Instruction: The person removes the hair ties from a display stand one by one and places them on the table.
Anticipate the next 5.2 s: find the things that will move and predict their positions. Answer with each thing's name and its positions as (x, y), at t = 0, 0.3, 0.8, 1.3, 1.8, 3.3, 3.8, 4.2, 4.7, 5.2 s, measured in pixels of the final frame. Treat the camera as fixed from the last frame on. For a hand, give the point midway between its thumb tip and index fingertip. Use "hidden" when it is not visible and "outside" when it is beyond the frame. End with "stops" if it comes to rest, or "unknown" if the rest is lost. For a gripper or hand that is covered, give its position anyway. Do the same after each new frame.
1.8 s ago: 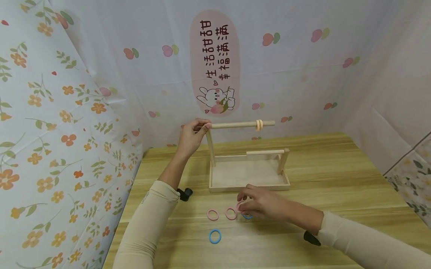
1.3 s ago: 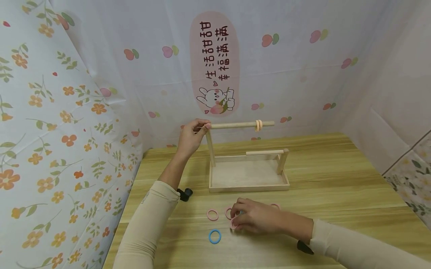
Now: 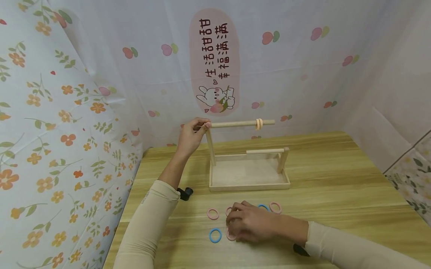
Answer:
right hand: (235, 236) (238, 219) (249, 184) (258, 155) (265, 132) (269, 124) stops

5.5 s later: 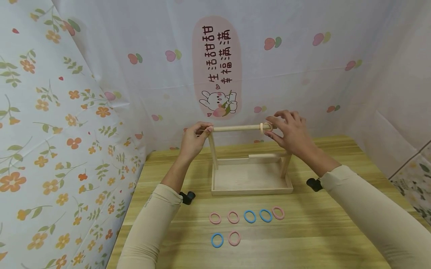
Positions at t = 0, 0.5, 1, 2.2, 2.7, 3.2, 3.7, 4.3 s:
pale orange hair tie: (267, 126) (267, 127) (268, 127) (283, 130) (284, 135) (281, 146) (275, 157) (266, 178)
right hand: (270, 127) (268, 130) (271, 129) (284, 131) (282, 137) (279, 148) (273, 160) (264, 181)

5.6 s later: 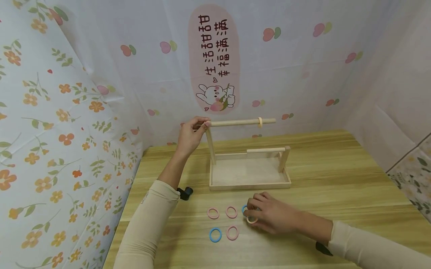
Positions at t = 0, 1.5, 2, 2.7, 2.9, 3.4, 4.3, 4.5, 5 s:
right hand: (250, 222) (248, 231) (248, 214) (263, 159) (266, 147) (270, 133) (264, 124) stops

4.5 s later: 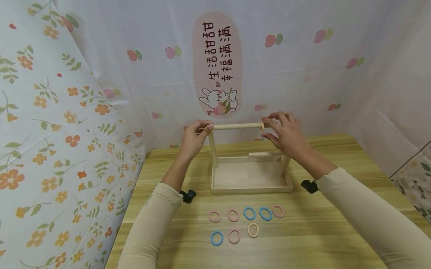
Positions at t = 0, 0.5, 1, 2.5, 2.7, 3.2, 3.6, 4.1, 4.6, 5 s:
pale orange hair tie: (262, 126) (262, 125) (265, 125) (279, 127) (281, 127) (285, 131) (283, 135) (282, 139) (281, 142) (278, 150)
right hand: (265, 127) (264, 127) (267, 126) (281, 127) (283, 129) (287, 132) (285, 138) (282, 141) (284, 148) (283, 157)

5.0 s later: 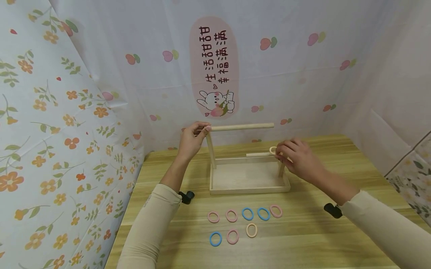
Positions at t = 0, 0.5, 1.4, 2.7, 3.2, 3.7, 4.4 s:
pale orange hair tie: (275, 150) (271, 163) (265, 187) (262, 222) (265, 229) (267, 229) hidden
right hand: (280, 157) (276, 169) (271, 192) (269, 228) (271, 234) (272, 236) unknown

